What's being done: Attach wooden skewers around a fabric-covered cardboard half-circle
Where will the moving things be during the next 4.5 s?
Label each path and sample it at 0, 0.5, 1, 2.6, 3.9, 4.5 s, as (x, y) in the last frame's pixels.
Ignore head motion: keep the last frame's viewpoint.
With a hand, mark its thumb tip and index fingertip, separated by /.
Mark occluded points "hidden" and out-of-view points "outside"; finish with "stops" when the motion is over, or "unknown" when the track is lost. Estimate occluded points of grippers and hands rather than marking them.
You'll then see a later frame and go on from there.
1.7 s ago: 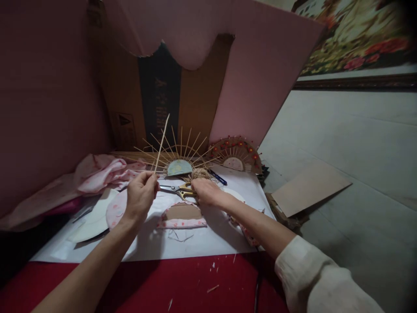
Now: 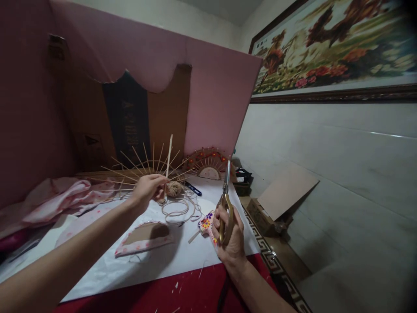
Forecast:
wooden skewer: (167, 172) (209, 166) (202, 161) (168, 196) (199, 178) (194, 177)
gold-handled scissors: (215, 204) (237, 200) (225, 195) (155, 208) stops
left hand: (171, 181)/(170, 183) (211, 172)/(210, 171) (204, 166)/(203, 167) (173, 194)/(174, 195) (203, 193)/(195, 194) (195, 193)/(188, 194)

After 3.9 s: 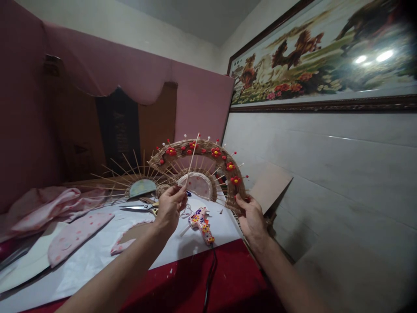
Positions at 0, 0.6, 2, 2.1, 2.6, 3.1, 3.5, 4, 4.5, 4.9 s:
wooden skewer: (188, 176) (183, 175) (181, 183) (180, 183) (178, 182) (176, 183) (176, 185) (167, 193) (155, 202) (158, 210)
woven fan with red flowers: (199, 170) (193, 172) (190, 173) (189, 173) (186, 173) (187, 174) (193, 171) (215, 167) (195, 179) (192, 183)
left hand: (191, 187)/(185, 189) (185, 188)/(179, 190) (183, 190)/(177, 191) (182, 190)/(176, 191) (180, 190)/(170, 192) (179, 186)/(178, 188) (179, 187)/(178, 189) (170, 191)/(171, 191) (157, 199)/(159, 202) (160, 204)/(161, 207)
right hand: (236, 194)/(240, 193) (231, 198)/(237, 197) (229, 199)/(235, 197) (228, 199)/(234, 197) (224, 199)/(232, 198) (225, 201)/(231, 200) (229, 197)/(236, 197) (237, 183)/(243, 185) (223, 177)/(223, 176) (203, 180)/(205, 177)

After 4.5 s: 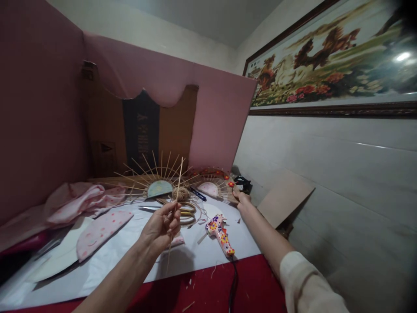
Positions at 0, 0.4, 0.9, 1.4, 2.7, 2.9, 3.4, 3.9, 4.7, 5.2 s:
wooden skewer: (176, 205) (178, 214) (190, 227) (194, 229) (202, 233) (203, 233) (200, 234) (198, 229) (170, 206) (157, 200)
gold-handled scissors: (175, 211) (175, 211) (175, 211) (175, 211) (175, 211) (175, 211) (175, 211) (175, 211) (175, 212) (197, 205)
left hand: (177, 202)/(180, 205) (180, 207)/(182, 211) (195, 217)/(197, 224) (199, 218)/(201, 226) (203, 230)/(205, 239) (203, 230)/(204, 239) (202, 227)/(203, 237) (201, 223)/(201, 235) (173, 201)/(175, 204) (160, 193)/(162, 196)
right hand: (240, 182)/(240, 181) (220, 185)/(222, 181) (193, 208)/(196, 214) (196, 213)/(200, 217) (227, 183)/(226, 186) (227, 184)/(226, 189) (224, 185)/(218, 191) (204, 206)/(205, 208) (184, 219)/(178, 208) (201, 219)/(197, 204)

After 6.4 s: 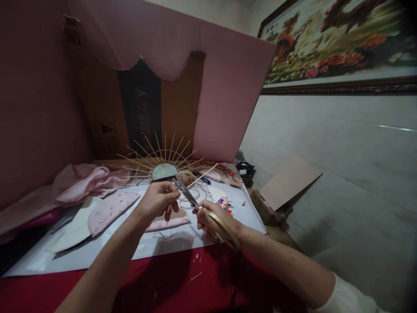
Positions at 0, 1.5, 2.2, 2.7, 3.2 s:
wooden skewer: (179, 191) (164, 186) (163, 206) (171, 204) (173, 201)
gold-handled scissors: (201, 211) (212, 200) (199, 186) (180, 190) (180, 190)
left hand: (184, 193)/(177, 199) (177, 182)/(175, 186) (166, 181)/(168, 180) (165, 180)/(165, 181) (172, 183)/(170, 183)
right hand: (194, 211)/(196, 215) (210, 215)/(214, 201) (215, 186)/(203, 182) (187, 192)/(191, 194) (186, 188)/(189, 194)

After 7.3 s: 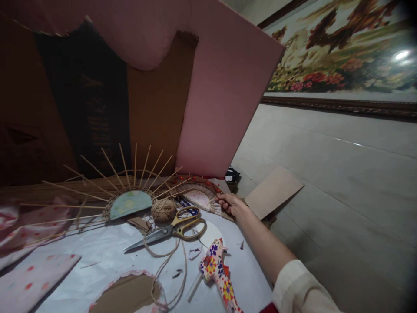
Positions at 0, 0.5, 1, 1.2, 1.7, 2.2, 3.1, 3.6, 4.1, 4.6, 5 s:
short wooden skewer piece: hidden hidden (215, 197) (214, 201) outside outside outside outside outside outside outside

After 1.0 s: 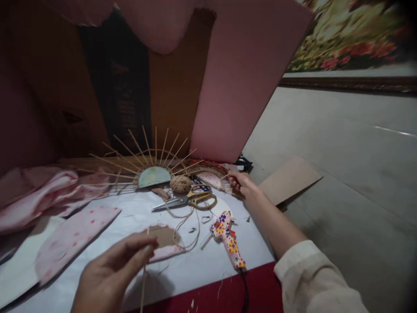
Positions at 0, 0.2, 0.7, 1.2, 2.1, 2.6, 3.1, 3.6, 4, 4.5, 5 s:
wooden skewer: hidden (127, 281) (141, 290) (160, 284) (182, 268) (182, 269) (185, 266) (184, 268) (186, 269) (186, 269) (184, 265)
short wooden skewer piece: (225, 177) (224, 178) (194, 259) (196, 265) (189, 273) (185, 273) (186, 269) (186, 271) (188, 272) (188, 271) (186, 267)
right hand: (228, 170)/(226, 173) (223, 175)/(225, 183) (189, 249)/(196, 256) (192, 255)/(195, 259) (183, 259)/(184, 265) (179, 268)/(180, 273) (183, 263)/(183, 272) (182, 266)/(182, 275) (184, 263)/(182, 269) stops

